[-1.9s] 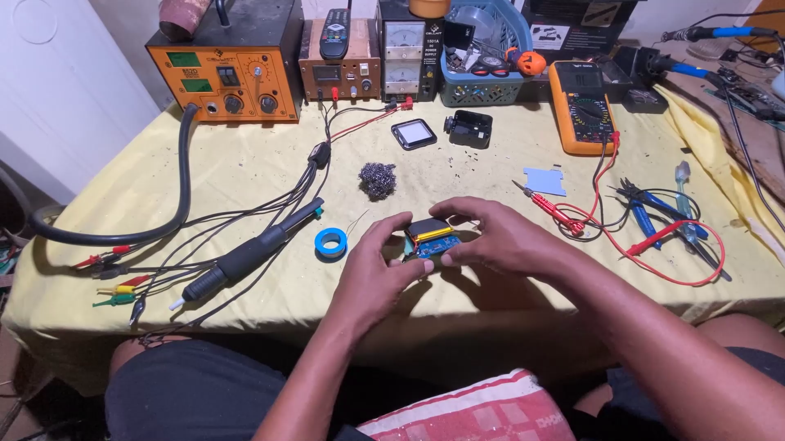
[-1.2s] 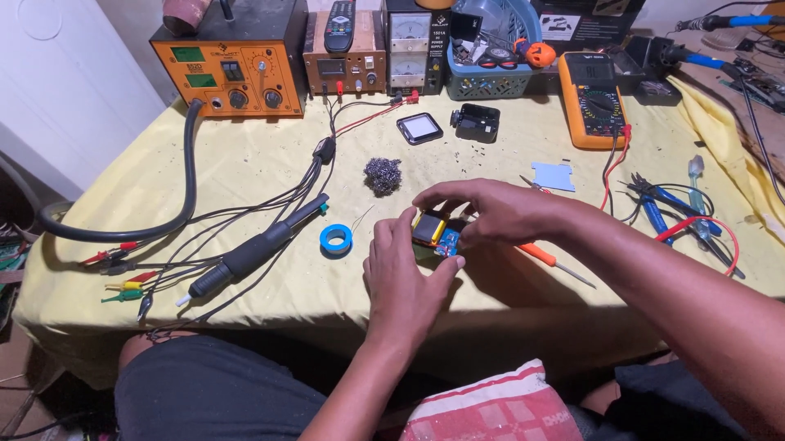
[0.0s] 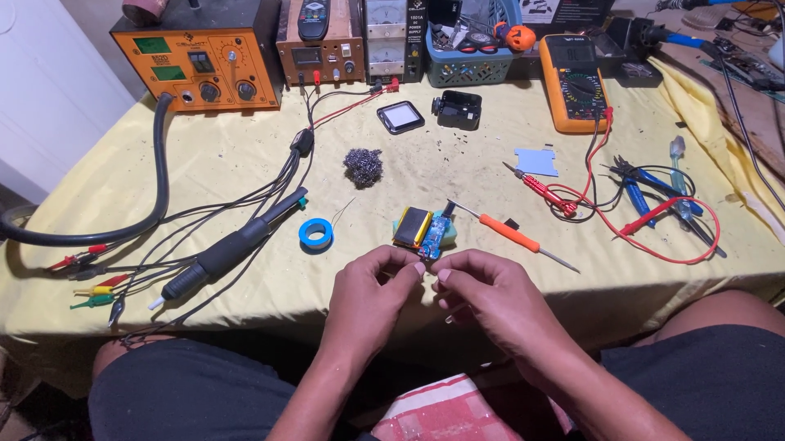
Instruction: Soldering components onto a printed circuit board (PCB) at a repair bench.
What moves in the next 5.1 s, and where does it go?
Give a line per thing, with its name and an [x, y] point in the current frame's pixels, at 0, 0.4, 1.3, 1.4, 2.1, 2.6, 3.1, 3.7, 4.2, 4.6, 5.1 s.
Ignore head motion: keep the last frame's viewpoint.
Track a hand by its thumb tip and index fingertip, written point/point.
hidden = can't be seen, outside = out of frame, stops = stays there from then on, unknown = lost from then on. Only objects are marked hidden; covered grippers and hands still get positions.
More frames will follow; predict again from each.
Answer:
blue circuit board assembly with battery: [424, 233] [423, 233] [427, 220] [426, 207] [426, 226] [426, 228] [423, 213] [426, 224] stops
left hand: [419, 267]/[423, 266] [409, 274]/[417, 267] [429, 249]/[424, 200] [439, 231]/[422, 189] [430, 252]/[416, 202] [433, 255]/[422, 201] [432, 240]/[419, 185] [433, 246]/[414, 201] [435, 242]/[417, 200] [428, 237]/[422, 207] [430, 236]/[421, 210]
right hand: [439, 274]/[431, 273] [441, 268]/[434, 255] [467, 270]/[457, 259] [466, 270]/[458, 261] [466, 225]/[460, 221] [441, 166]/[426, 188] [437, 159]/[425, 189] [441, 177]/[421, 197] [458, 249]/[455, 240] [442, 256]/[447, 251] [441, 258]/[442, 252]

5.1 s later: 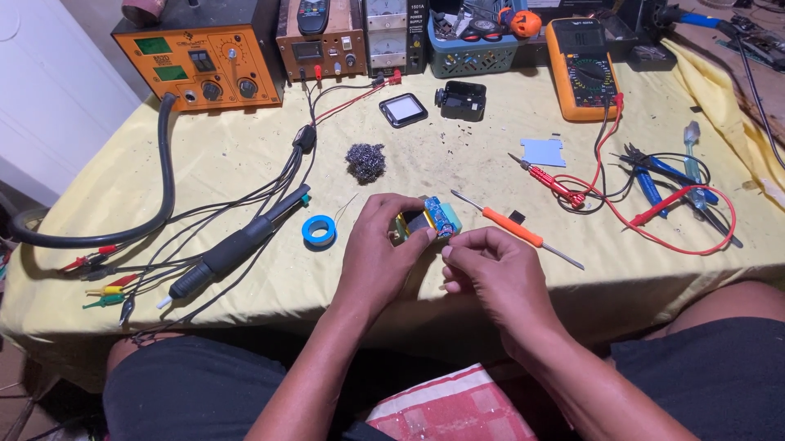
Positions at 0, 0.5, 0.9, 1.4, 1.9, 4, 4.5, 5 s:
blue circuit board assembly with battery: [427, 220] [429, 220] [430, 220] [437, 219] [438, 220] [439, 201] [432, 216] [427, 222]
left hand: [433, 231]/[424, 205] [430, 228]/[429, 207] [428, 227]/[429, 209] [444, 222]/[449, 221] [439, 219]/[440, 223] [450, 217]/[447, 207] [438, 256]/[414, 178] [423, 249]/[412, 187]
right hand: [444, 253]/[446, 247] [422, 261]/[421, 255] [433, 259]/[427, 256] [462, 264]/[452, 267] [462, 265]/[454, 267] unknown

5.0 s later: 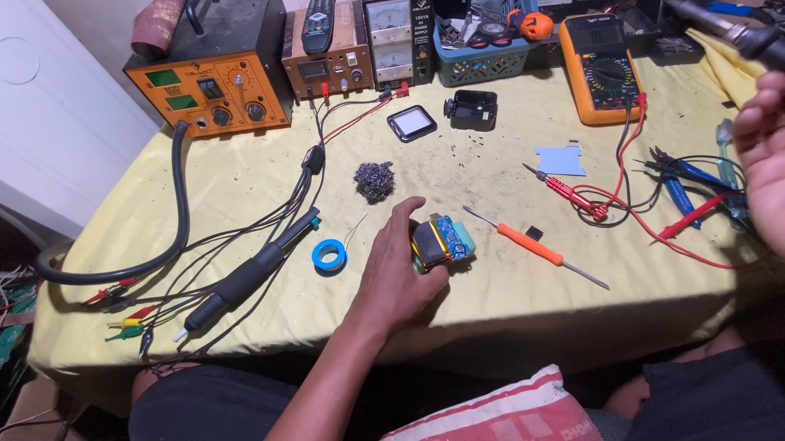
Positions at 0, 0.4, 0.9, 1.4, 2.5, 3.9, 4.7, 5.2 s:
blue circuit board assembly with battery: [442, 243] [432, 202] [427, 192] [410, 172] [431, 190] [435, 184] stops
blue-handled soldering iron: hidden [728, 139] [579, 185] [559, 198] [560, 195] [554, 225] [543, 227] [539, 227]
orange-handled screwdriver: [530, 244] [530, 244] [530, 244] [530, 244] [526, 209] hidden [519, 207] [519, 207]
left hand: [438, 271]/[425, 206] [432, 231]/[418, 177] [427, 217]/[406, 172] [413, 200]/[393, 161] [458, 218]/[426, 166] [432, 184]/[439, 190] stops

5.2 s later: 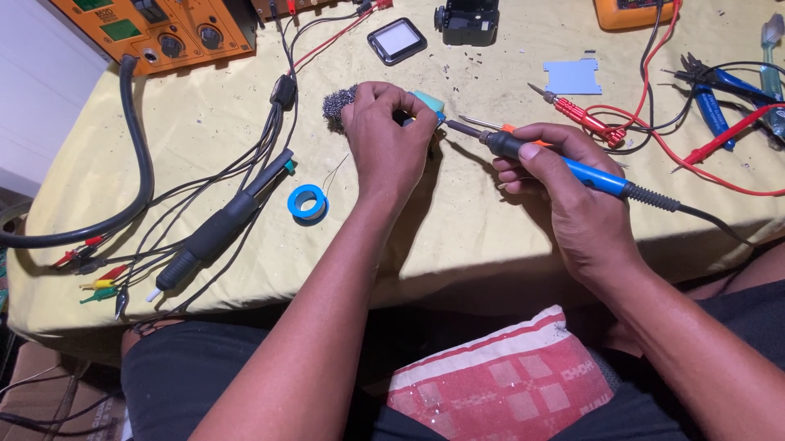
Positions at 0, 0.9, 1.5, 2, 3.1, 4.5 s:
blue-handled soldering iron: [543, 158] [542, 158] [569, 144] stops
blue spool of solder wire: [307, 202] [307, 202] [307, 202] [307, 202] [307, 202] [363, 94]
left hand: [422, 114]/[428, 120] [422, 114]/[427, 120] [423, 118]/[430, 116] [425, 130]/[440, 121] [422, 118]/[432, 103] [407, 81]/[390, 110]
right hand: [525, 145]/[513, 138] [523, 147]/[512, 137] [558, 129]/[548, 118] [559, 131]/[550, 119] [559, 131]/[550, 117] [556, 137]/[544, 121]

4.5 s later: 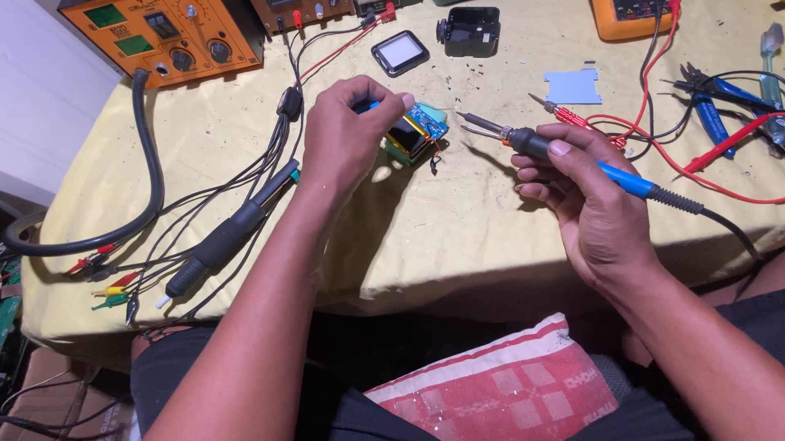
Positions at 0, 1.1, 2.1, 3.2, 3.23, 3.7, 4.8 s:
blue-handled soldering iron: [567, 159] [559, 164] [546, 165] stops
blue spool of solder wire: [365, 107] [378, 95] [376, 98] [378, 98] [378, 98] [377, 100] [368, 98]
right hand: [554, 147]/[542, 131] [544, 154]/[532, 140] [529, 157]/[518, 144] stops

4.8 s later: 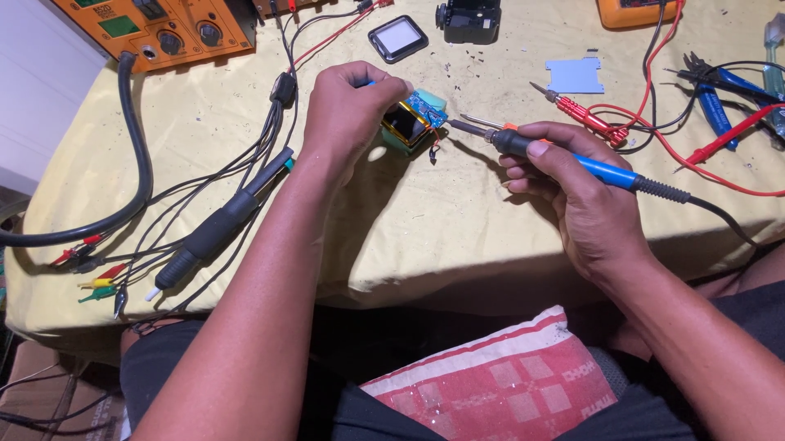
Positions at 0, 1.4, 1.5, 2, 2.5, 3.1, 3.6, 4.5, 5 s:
blue circuit board assembly with battery: [413, 123] [413, 123] [413, 123] [416, 120] [421, 117] [422, 122] [423, 124] [428, 116] [429, 114]
blue-handled soldering iron: [548, 154] [561, 149] [563, 147] [567, 146] [567, 145] [569, 145] [569, 145] [559, 154] [551, 155]
blue spool of solder wire: [367, 83] [331, 152] [330, 153] [322, 159] stops
left hand: [407, 84]/[396, 100] [355, 143]/[345, 131] [346, 143]/[338, 123] [423, 105]/[423, 110] [424, 100]/[425, 112] [427, 102]/[426, 111] [434, 101]/[428, 112] [435, 103]/[430, 117] [431, 103]/[426, 120]
right hand: [530, 148]/[522, 134] [548, 139]/[535, 122] [549, 137]/[536, 120] [555, 137]/[542, 119] [554, 137]/[542, 121] [556, 136]/[545, 119] [557, 136]/[545, 119] [544, 145]/[532, 132] [534, 149]/[524, 134]

